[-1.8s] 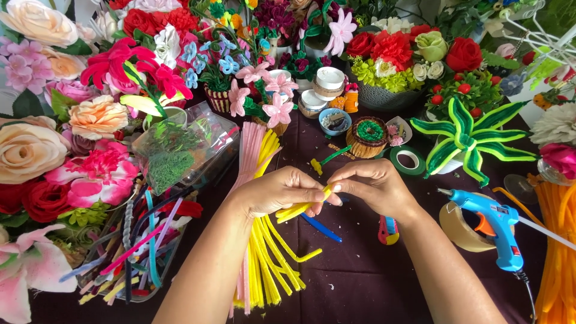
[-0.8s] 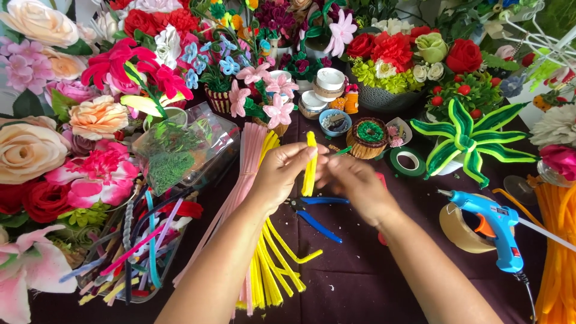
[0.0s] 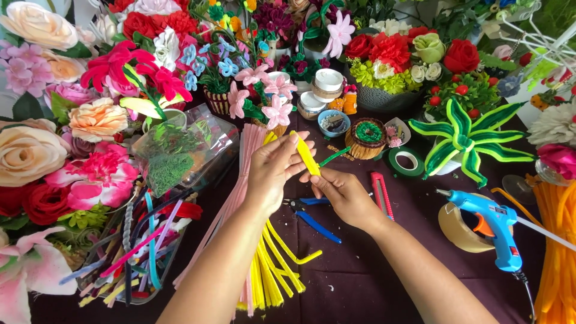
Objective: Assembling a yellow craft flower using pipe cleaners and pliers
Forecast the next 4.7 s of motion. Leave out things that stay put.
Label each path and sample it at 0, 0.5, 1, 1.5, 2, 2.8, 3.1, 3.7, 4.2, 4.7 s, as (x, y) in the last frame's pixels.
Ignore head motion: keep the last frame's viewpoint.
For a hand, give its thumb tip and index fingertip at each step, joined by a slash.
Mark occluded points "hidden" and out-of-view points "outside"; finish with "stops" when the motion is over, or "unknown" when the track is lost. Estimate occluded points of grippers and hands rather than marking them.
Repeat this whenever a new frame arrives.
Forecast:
blue-handled cutting pliers: (309, 212) (309, 212) (309, 212) (309, 212) (309, 212) (339, 176) (332, 183) stops
folded yellow pipe cleaner: (306, 157) (305, 158) (306, 156) (299, 152) (301, 151) (292, 150) (309, 161) (315, 158) stops
left hand: (297, 137)/(304, 130) (292, 135)/(298, 131) (309, 144)/(310, 139) (290, 136)/(292, 132) (300, 139)/(302, 132) (295, 140)/(295, 129) (314, 154)/(316, 148) (312, 157)/(315, 151) (313, 158)/(320, 155) (312, 155)/(321, 148)
right hand: (308, 172)/(311, 194) (312, 182)/(306, 147) (310, 181)/(307, 143) (312, 178)/(322, 146) (313, 171)/(313, 164) (340, 188)/(327, 180) (337, 190)/(311, 188) (336, 190)/(317, 194) (336, 191)/(313, 183) (336, 184)/(311, 193)

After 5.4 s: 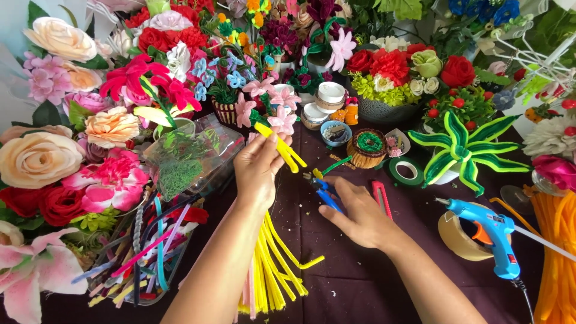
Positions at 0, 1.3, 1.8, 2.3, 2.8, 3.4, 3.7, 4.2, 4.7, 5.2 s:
blue-handled cutting pliers: (322, 192) (316, 198) (317, 199) (308, 200) (309, 220) stops
folded yellow pipe cleaner: (281, 147) (297, 157) (299, 158) (287, 148) (310, 162) (314, 163) (316, 164) (313, 163) (316, 170) (340, 166)
left hand: (277, 138)/(278, 126) (295, 147)/(294, 138) (298, 148)/(299, 139) (282, 139)/(281, 127) (307, 150)/(311, 139) (311, 153)/(316, 142) (314, 153)/(318, 144) (309, 151)/(313, 140) (313, 157)/(317, 149) (320, 175)/(311, 152)
right hand: (321, 208)/(323, 185) (313, 211)/(326, 188) (317, 212)/(323, 186) (310, 218)/(318, 187) (329, 188)/(318, 187) (321, 187)/(323, 191) (321, 189)/(320, 190) (322, 186)/(319, 189) (342, 174)/(333, 169) (338, 174)/(336, 173)

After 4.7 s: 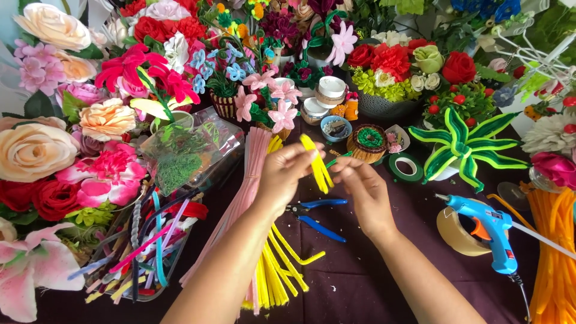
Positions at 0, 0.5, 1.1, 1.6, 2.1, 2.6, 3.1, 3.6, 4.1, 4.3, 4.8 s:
folded yellow pipe cleaner: (318, 165) (342, 161) (314, 167) (314, 161) (322, 158) (319, 163) (319, 159) (304, 152) (299, 174) hidden hidden
short yellow pipe cleaner piece: hidden hidden hidden hidden hidden hidden hidden hidden (308, 182) (318, 166) (310, 167)
left hand: (314, 152)/(319, 144) (321, 170)/(312, 147) (317, 156)/(316, 147) (319, 163)/(315, 149) (320, 157)/(324, 151) (322, 152)/(322, 147) (320, 153)/(323, 152) (303, 144)/(301, 138) (303, 160)/(308, 152) (307, 174)/(309, 172) (313, 152)/(309, 145)
right hand: (344, 169)/(335, 164) (340, 169)/(337, 169) (318, 173)/(315, 168) (315, 177)/(312, 175) (317, 168)/(318, 170) (333, 158)/(326, 162) (318, 167)/(315, 175) (286, 206)/(301, 191) (314, 194)/(309, 181) (322, 183)/(319, 169) (315, 185)/(312, 174)

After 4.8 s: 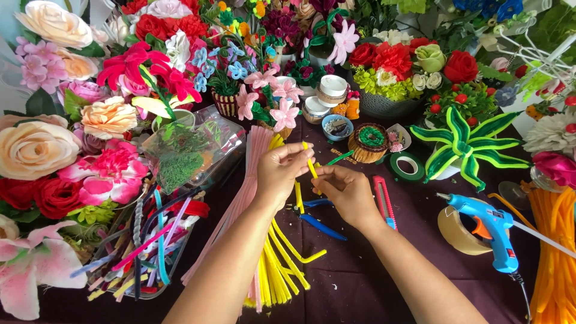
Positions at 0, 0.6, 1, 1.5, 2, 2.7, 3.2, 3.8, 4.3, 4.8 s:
short yellow pipe cleaner piece: (311, 167) (324, 164) (328, 171) (318, 180) (304, 157) (309, 163) (322, 177) (326, 159) (327, 160) (322, 161)
left hand: (314, 151)/(310, 144) (324, 161)/(328, 154) (330, 174)/(334, 170) (320, 162)/(320, 155) (295, 139)/(294, 131) (296, 142)/(294, 136) (316, 153)/(316, 146) (326, 159)/(326, 152) (329, 158)/(331, 153) (320, 154)/(319, 146)
right hand: (317, 184)/(313, 173) (327, 155)/(326, 153) (335, 170)/(334, 171) (330, 164)/(325, 162) (328, 174)/(319, 185) (320, 171)/(317, 157) (319, 183)/(309, 174) (323, 170)/(321, 179) (322, 170)/(324, 181) (331, 164)/(324, 168)

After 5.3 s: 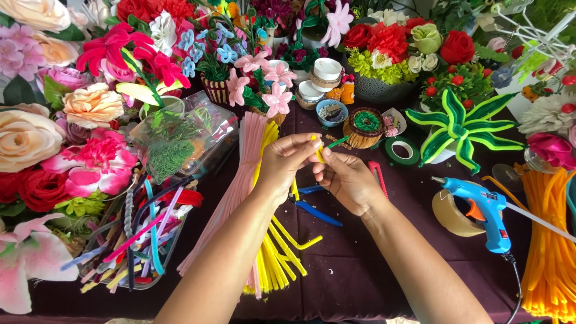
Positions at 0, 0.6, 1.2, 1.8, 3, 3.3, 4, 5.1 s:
short yellow pipe cleaner piece: (319, 150) (316, 147) (298, 141) (299, 143) hidden hidden hidden hidden
short yellow pipe cleaner piece: (295, 189) (295, 189) (295, 189) (298, 170) (315, 161) (323, 177) (318, 160) (315, 150)
left hand: (320, 143)/(318, 135) (316, 138)/(315, 129) (300, 130)/(297, 121) (301, 133)/(298, 124) (318, 149)/(318, 144) (328, 171)/(329, 164) (319, 153)/(320, 147) (315, 140)/(314, 136)
right hand: (323, 151)/(314, 158) (320, 150)/(310, 161) (309, 174)/(307, 169) (305, 176)/(305, 166) (327, 150)/(327, 139) (335, 137)/(335, 145) (316, 170)/(313, 166) (324, 154)/(317, 158)

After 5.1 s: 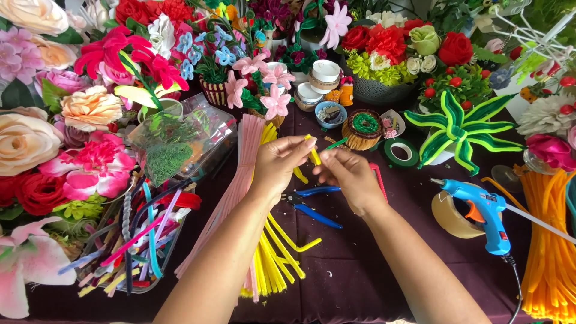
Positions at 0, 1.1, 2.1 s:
short yellow pipe cleaner piece: (300, 176) (300, 176) (322, 160)
left hand: (313, 142)/(313, 138) (313, 140)/(316, 137) (317, 161)/(320, 159)
right hand: (322, 155)/(316, 160) (310, 157)/(304, 168) (320, 159)/(328, 158)

